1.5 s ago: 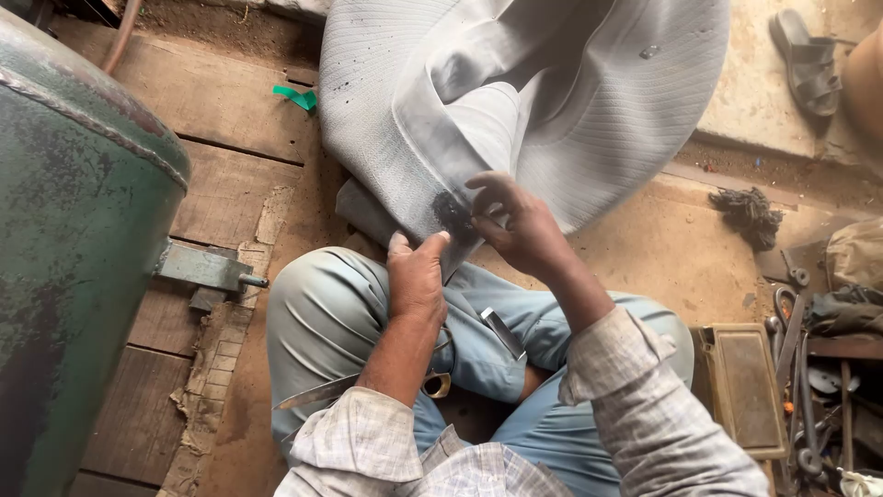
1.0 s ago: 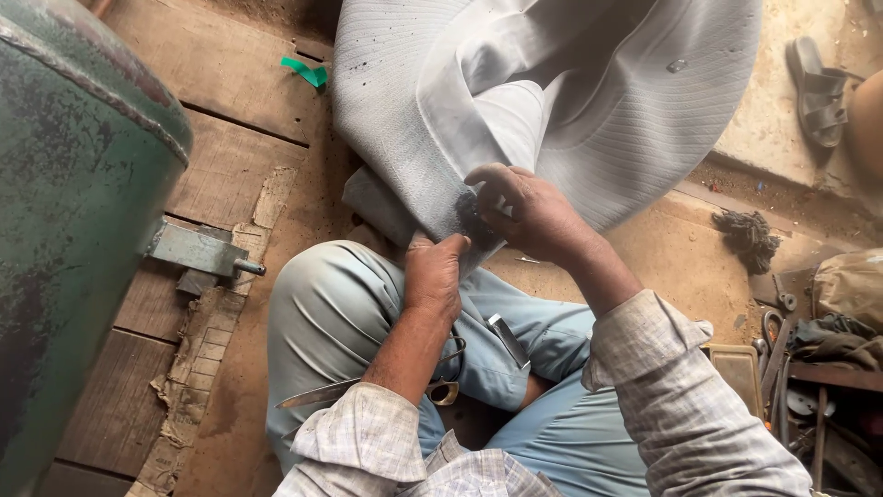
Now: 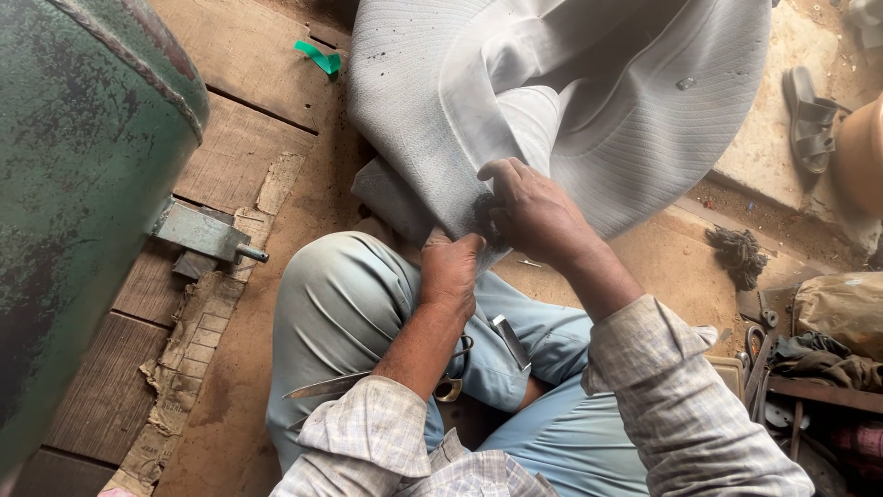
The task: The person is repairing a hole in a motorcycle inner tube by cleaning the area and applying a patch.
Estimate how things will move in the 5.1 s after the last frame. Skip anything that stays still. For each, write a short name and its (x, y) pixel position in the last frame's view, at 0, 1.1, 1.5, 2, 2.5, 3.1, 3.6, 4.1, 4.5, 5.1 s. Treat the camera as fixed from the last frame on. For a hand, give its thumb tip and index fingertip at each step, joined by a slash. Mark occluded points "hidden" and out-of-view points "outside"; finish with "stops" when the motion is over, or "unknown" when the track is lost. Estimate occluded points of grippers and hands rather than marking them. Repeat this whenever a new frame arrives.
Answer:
grey rubber inner tube: (545, 104) (543, 103) (548, 116) (534, 132) (534, 132) (534, 132) (557, 126) (556, 128) (550, 126) (549, 123)
large brass-handled scissors: (366, 378) (366, 378) (366, 378) (350, 415) (362, 434) (396, 408) (461, 405) stops
left hand: (484, 239)/(476, 212) (480, 243)/(468, 222) (415, 234)/(371, 186) (302, 366)/(288, 355) (327, 458)/(315, 452) (326, 430)/(307, 407) (482, 253)/(451, 229) (498, 252)/(500, 250) (493, 248)/(495, 254) (492, 252)/(491, 257)
right hand: (497, 210)/(487, 176) (506, 211)/(510, 187) (484, 283)/(484, 266) (375, 393)/(369, 373) (366, 403)/(360, 387) (401, 373)/(405, 364) (551, 266)/(549, 263) (533, 246)/(536, 243) (525, 239)/(525, 235) (518, 232)/(518, 232)

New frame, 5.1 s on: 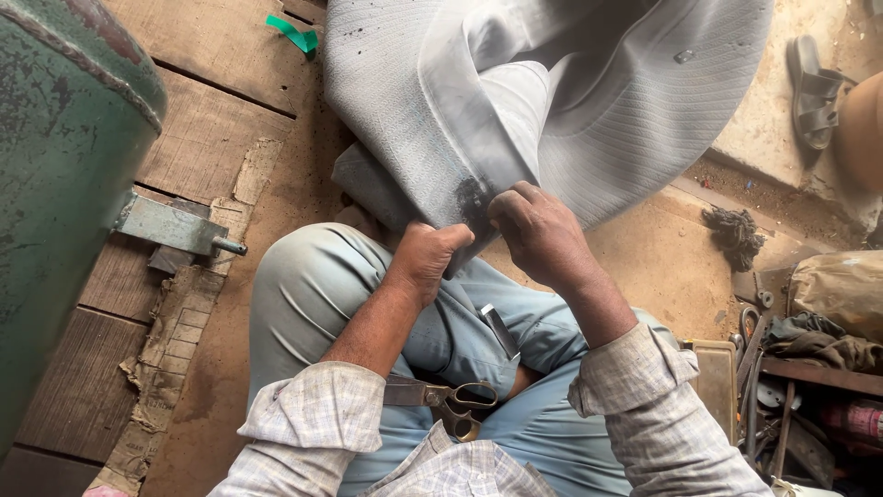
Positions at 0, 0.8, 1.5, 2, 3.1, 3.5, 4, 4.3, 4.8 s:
large brass-handled scissors: (435, 395) (435, 395) (409, 396) (523, 335) (534, 286) (539, 290) (538, 284) (538, 287) (535, 276)
left hand: (469, 237)/(468, 242) (462, 230)/(465, 238) (450, 218)/(468, 209) (463, 232)/(468, 227) (474, 244)/(470, 251) (473, 242)/(478, 242) (472, 241)/(477, 240) (471, 240)/(474, 244) (467, 233)/(468, 239)
right hand: (495, 215)/(496, 215) (495, 221)/(509, 210) (409, 429)/(399, 370) (516, 317)/(499, 319) (507, 257)/(517, 266) (515, 264)/(511, 277) (515, 255)/(508, 264) (513, 256)/(509, 276) (503, 246)/(508, 264)

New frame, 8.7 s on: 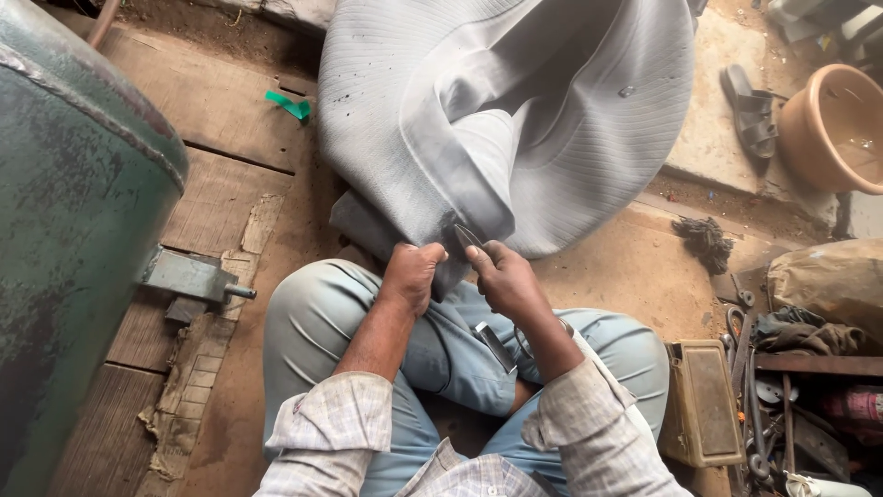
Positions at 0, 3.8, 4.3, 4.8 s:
grey rubber inner tube: (497, 120) (545, 180) stops
large brass-handled scissors: (501, 273) (765, 433) stops
black rubber patch strip with white backing: (494, 348) (533, 327) (545, 353) (540, 365)
right hand: (469, 247)/(473, 259) (540, 350)/(543, 333) (548, 373)/(542, 352) (542, 389)/(546, 368)

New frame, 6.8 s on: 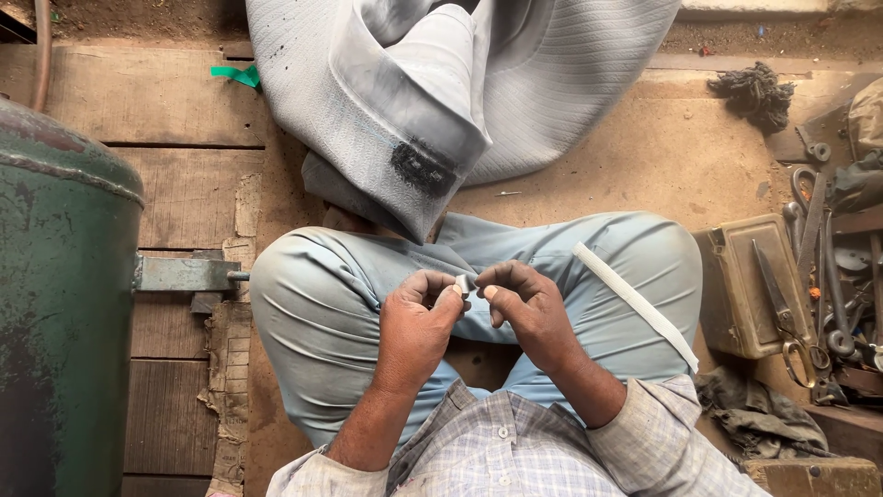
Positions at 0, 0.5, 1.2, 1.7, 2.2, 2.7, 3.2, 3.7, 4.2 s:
grey rubber inner tube: (441, 86) (441, 86) (441, 86) (441, 86) (441, 86) (441, 86) (436, 16) (421, 10) (424, 17)
black rubber patch strip with white backing: (466, 283) (478, 284) (474, 281) (443, 259) (462, 266) (479, 253) (476, 181) (448, 170) (451, 171)
left hand: (457, 287)/(462, 285) (453, 290)/(458, 287) (471, 300)/(455, 251) (452, 276)/(456, 268) (465, 281)/(486, 295) (438, 263)/(453, 284) (382, 145)/(399, 152) (392, 141)/(413, 142) (395, 141)/(417, 148)
right hand: (488, 292)/(480, 286) (495, 288)/(493, 289) (496, 288)/(489, 286) (494, 269)/(485, 256) (486, 277)/(460, 266) (497, 261)/(483, 251) (491, 178)/(494, 176) (457, 174)/(461, 157) (464, 176)/(463, 174)

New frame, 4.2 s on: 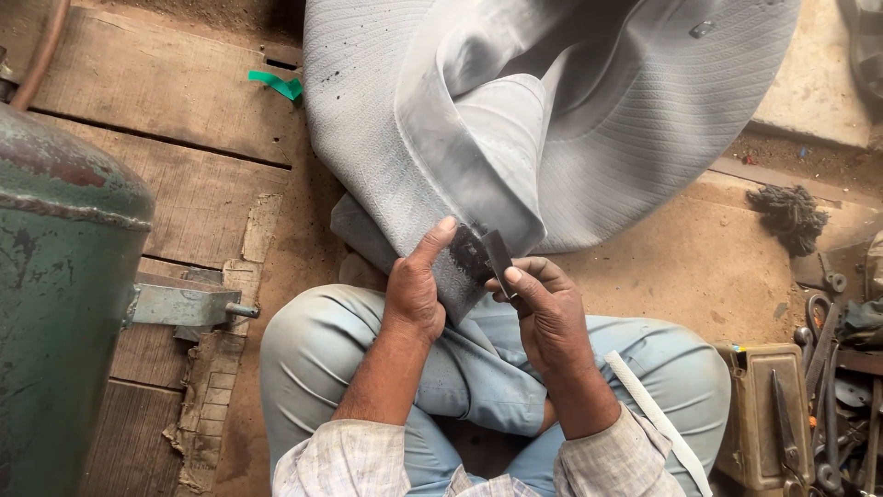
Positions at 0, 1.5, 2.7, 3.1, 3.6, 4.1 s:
left hand: (447, 224)/(463, 227) (449, 225)/(469, 234) (451, 229)/(464, 231) (452, 230)/(468, 234) (460, 233)/(471, 237) (464, 237)/(467, 235)
right hand: (514, 274)/(509, 266) (502, 272)/(506, 266) (509, 270)/(511, 266) (498, 273)/(498, 267) (499, 273)/(500, 266) (494, 279)/(494, 259)

